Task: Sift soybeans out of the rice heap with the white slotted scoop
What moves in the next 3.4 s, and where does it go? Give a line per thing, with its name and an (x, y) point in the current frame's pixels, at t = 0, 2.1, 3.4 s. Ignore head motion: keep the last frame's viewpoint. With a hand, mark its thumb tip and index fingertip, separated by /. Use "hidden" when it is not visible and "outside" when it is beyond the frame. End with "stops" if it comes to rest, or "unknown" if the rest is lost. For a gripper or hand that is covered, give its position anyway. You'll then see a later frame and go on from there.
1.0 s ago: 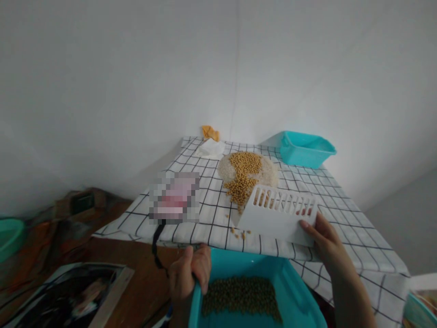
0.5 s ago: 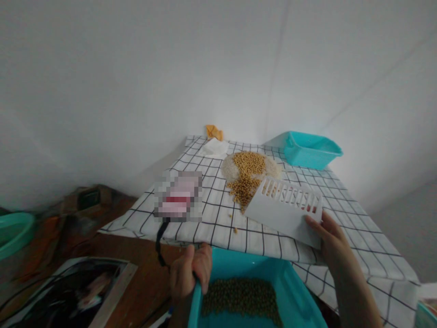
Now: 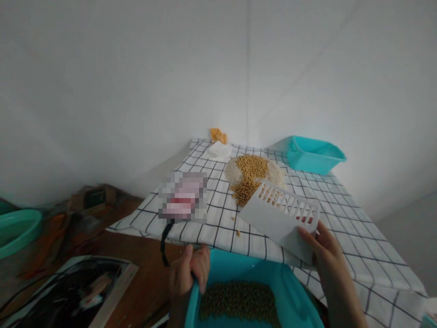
white slotted scoop: (281, 218) (304, 211) (306, 206)
teal basin with green beans: (247, 295) (257, 296) (259, 301)
left hand: (188, 246)/(197, 297) (194, 249)/(206, 296) (194, 246)/(210, 300)
right hand: (299, 228)/(295, 217) (320, 222)/(321, 209) (323, 220)/(325, 214)

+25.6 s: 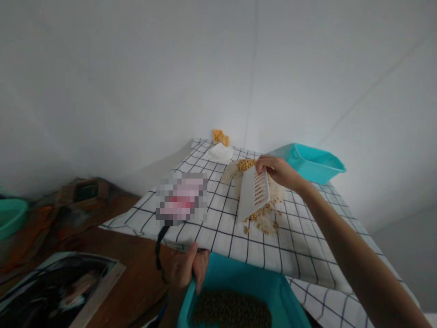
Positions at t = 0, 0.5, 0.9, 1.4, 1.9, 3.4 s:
white slotted scoop: (253, 192) (267, 169) (295, 214) (305, 242) (306, 243) (278, 226)
right hand: (271, 173)/(262, 176) (296, 163)/(286, 163) (325, 212)/(316, 204) (336, 238)/(327, 230) (331, 236)/(325, 229) (307, 221)/(294, 214)

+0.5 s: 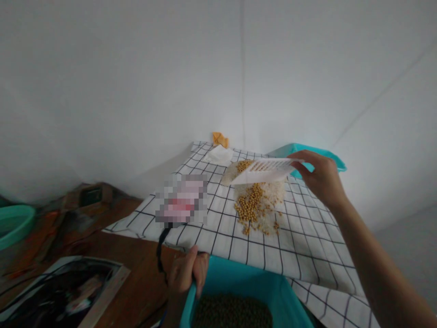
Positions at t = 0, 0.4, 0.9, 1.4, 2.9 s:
white slotted scoop: (266, 170) (296, 214) (307, 243) (307, 244) (278, 227)
right hand: (295, 163)/(285, 164) (325, 212)/(316, 204) (337, 238)/(328, 230) (332, 236)/(326, 229) (307, 221)/(294, 214)

